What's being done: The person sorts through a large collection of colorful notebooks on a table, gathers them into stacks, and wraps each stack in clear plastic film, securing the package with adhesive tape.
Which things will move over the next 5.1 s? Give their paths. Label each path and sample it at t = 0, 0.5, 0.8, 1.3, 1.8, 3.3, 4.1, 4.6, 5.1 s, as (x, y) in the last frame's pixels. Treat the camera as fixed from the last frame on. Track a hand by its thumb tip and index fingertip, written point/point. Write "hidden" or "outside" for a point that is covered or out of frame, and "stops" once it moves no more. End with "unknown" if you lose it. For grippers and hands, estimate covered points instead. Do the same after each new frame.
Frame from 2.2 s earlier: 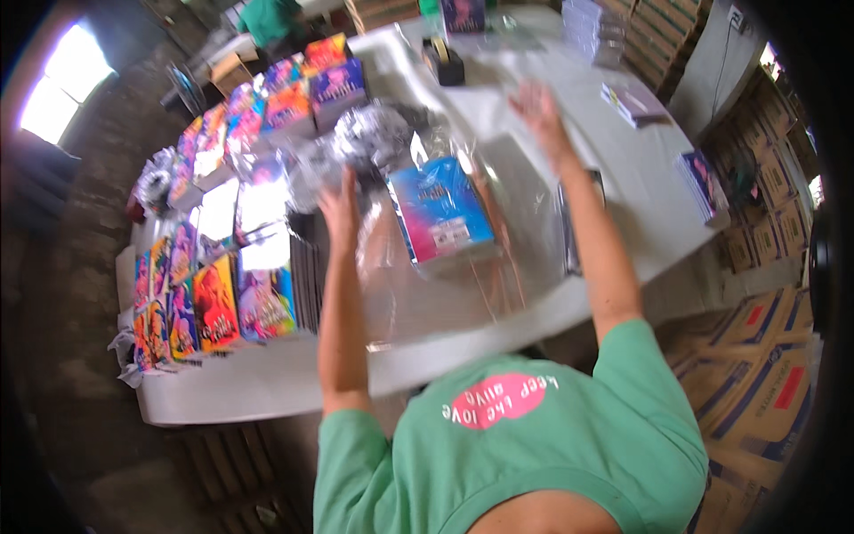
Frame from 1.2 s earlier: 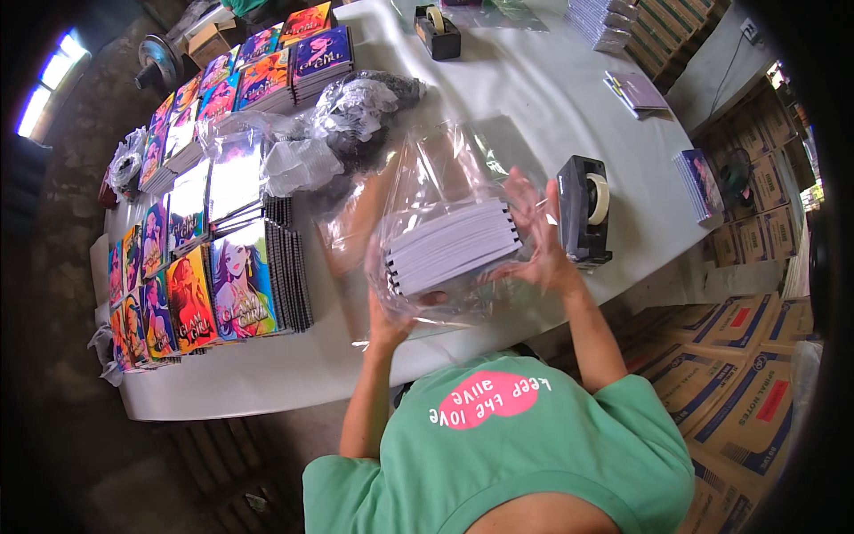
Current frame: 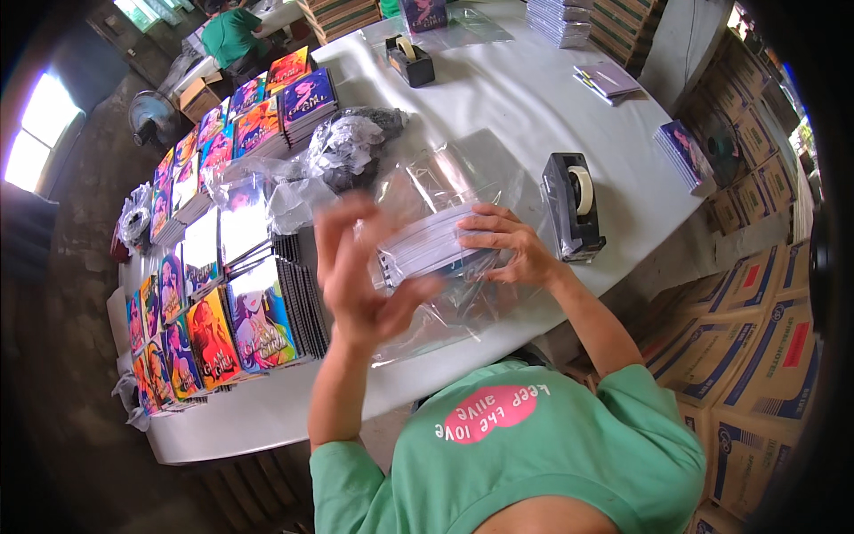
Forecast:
stack of spiral notebooks with blue back cover: (434, 248) (434, 251) (431, 252) (445, 238) (450, 235) (458, 240) (435, 243) (434, 255) (442, 250)
clear plastic wrapping bag: (438, 254) (440, 258) (435, 265) (445, 250) (456, 243) (457, 253) (434, 241) (434, 241) (441, 236)
left hand: (447, 269)/(419, 228) (267, 223)/(259, 211) (396, 317)/(407, 280) (409, 317)/(450, 247) (398, 312)/(447, 247) (401, 313)/(461, 253) (445, 267)/(428, 235) (427, 223)/(405, 180) (434, 223)/(424, 221)
right hand: (482, 280)/(462, 241) (488, 291)/(448, 259) (492, 290)/(447, 260) (494, 259)/(457, 217) (515, 140)/(513, 127) (485, 263)/(448, 236) (485, 225)/(471, 220) (450, 228)/(455, 197) (452, 214)/(453, 204)

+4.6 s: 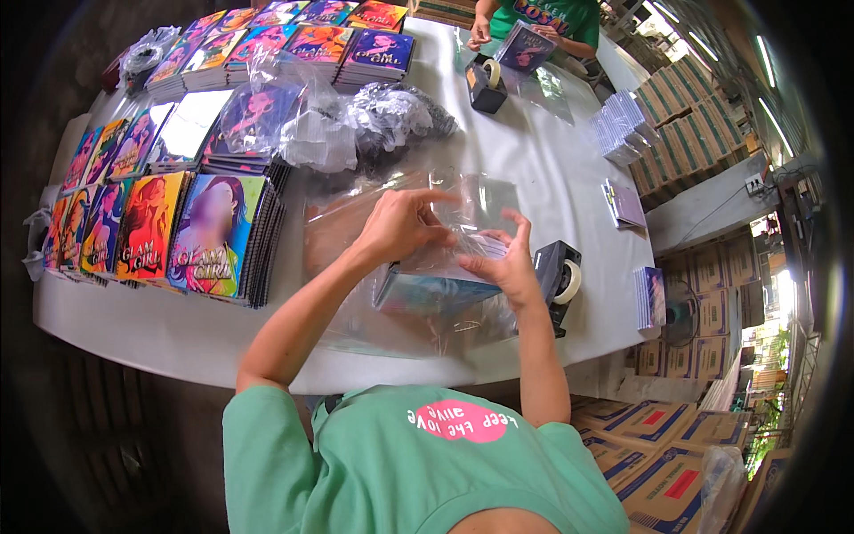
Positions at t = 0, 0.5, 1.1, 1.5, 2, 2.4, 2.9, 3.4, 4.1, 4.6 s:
stack of spiral notebooks with blue back cover: (440, 274) (445, 273) (445, 274) (443, 268) (448, 272) (446, 273) (450, 271) (453, 273) (431, 275) (564, 317)
clear plastic wrapping bag: (447, 260) (451, 260) (446, 264) (444, 266) (454, 270) (451, 272) (453, 268) (456, 270) (434, 272) (567, 316)
strip of clear tape: hidden hidden hidden hidden hidden (553, 340) (551, 338) (443, 308) hidden hidden
left hand: (447, 240)/(451, 191) (449, 243)/(437, 235) (428, 256)/(432, 248) (430, 294)/(457, 257) (428, 286)/(451, 288) (424, 285)/(450, 288) (429, 292)/(453, 287) (426, 303)/(450, 292) (374, 226)/(387, 230) (373, 261)/(371, 248)
right hand: (463, 256)/(476, 230) (468, 244)/(470, 236) (461, 263)/(459, 252) (469, 287)/(454, 277) (554, 316)/(547, 320) (554, 348)/(550, 331) (556, 345)/(554, 340) (450, 301)/(433, 319) (437, 304)/(481, 267) (551, 362)/(620, 284)

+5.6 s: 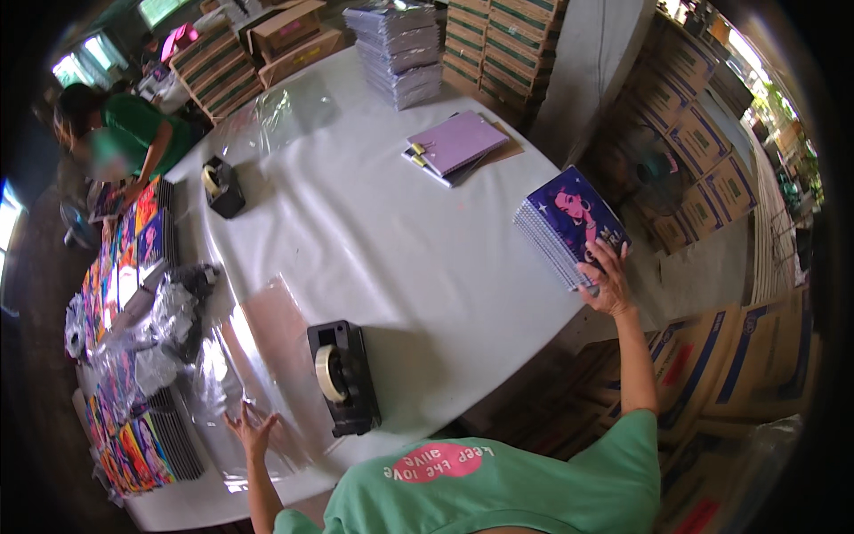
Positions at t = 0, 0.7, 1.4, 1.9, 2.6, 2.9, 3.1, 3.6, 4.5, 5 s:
stack of spiral notebooks with blue back cover: (574, 220) (559, 242) stops
clear plastic wrapping bag: (574, 220) (559, 242) stops
green and blue notebook with purple-haired girl: (147, 451) (147, 451) (155, 444) (164, 524) (140, 507) (143, 506) (156, 528) hidden hidden hidden
red and yellow notebook: (131, 458) (131, 458) (131, 458) (131, 458) (103, 458) (135, 470) (131, 520) (156, 524) (156, 518) hidden
dark purple notebook with pink woman: (126, 464) (126, 464) (126, 464) (126, 464) (126, 464) (126, 464) (126, 464) (130, 470) (153, 531) hidden
brown notebook with orange face: (117, 469) (117, 469) (117, 469) (117, 469) (117, 469) (117, 469) (117, 469) (117, 469) (114, 494) (160, 527)
left hand: (277, 418)/(241, 401) (263, 438)/(242, 422) (185, 517)/(184, 510) outside/(166, 517) (141, 514)/(139, 502) (141, 511)/(141, 500) (136, 510)/(139, 497) outside/(152, 524) outside/(158, 532) outside/(164, 532)
right hand: (580, 286)/(579, 265) (394, 412)/(419, 378) (181, 466)/(160, 453) (158, 516)/(134, 499) (122, 475)/(110, 474) (150, 484)/(141, 479) (120, 505)/(115, 504) (147, 482)/(135, 474) (116, 500)/(113, 497) (130, 489)/(122, 486)

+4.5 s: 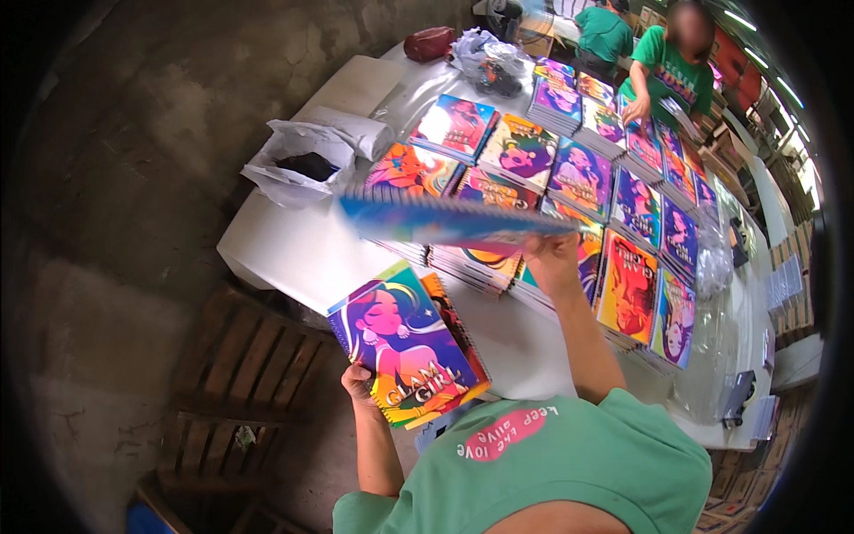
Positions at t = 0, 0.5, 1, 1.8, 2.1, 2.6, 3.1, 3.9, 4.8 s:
brown notebook with orange face: (454, 220) (386, 335) (425, 312) hidden hidden hidden hidden hidden hidden
orange and pink floral notebook: (410, 174) (405, 190) (376, 312) (401, 235) (388, 224) hidden hidden hidden hidden
light blue and pink notebook: (454, 127) (454, 127) (459, 124) (449, 265) (440, 247) (533, 301) (541, 314) hidden hidden
cream notebook with girl in sunglasses: (519, 148) (519, 148) (519, 148) (519, 148) (522, 136) (479, 286) (495, 291) (517, 297) hidden
lavender notebook with girl in white: (580, 178) (580, 178) (580, 178) (580, 178) (580, 178) (580, 178) (604, 142) (575, 310) (608, 406)
teal and navy notebook: (636, 208) (636, 208) (636, 208) (636, 208) (636, 208) (636, 208) (636, 208) (635, 206) (602, 323)
dark violet notebook: (678, 238) (678, 238) (678, 238) (678, 238) (678, 238) (678, 238) (678, 238) (678, 238) (673, 221)
left hand: (355, 374)/(372, 337) (346, 371)/(359, 339) (336, 350)/(353, 306) (404, 292)/(423, 259) (402, 286)/(419, 252) (419, 273)/(465, 256) (453, 279)/(496, 270) (507, 295)/(551, 284) (566, 330)/(596, 313)
right hand: (509, 248)/(501, 234) (391, 228)/(380, 206) (423, 147)/(429, 116) (490, 173)/(484, 152) (525, 145)/(523, 137) (553, 185)/(544, 166) (632, 167)/(623, 160) (636, 235)/(632, 217) (687, 248)/(686, 238)

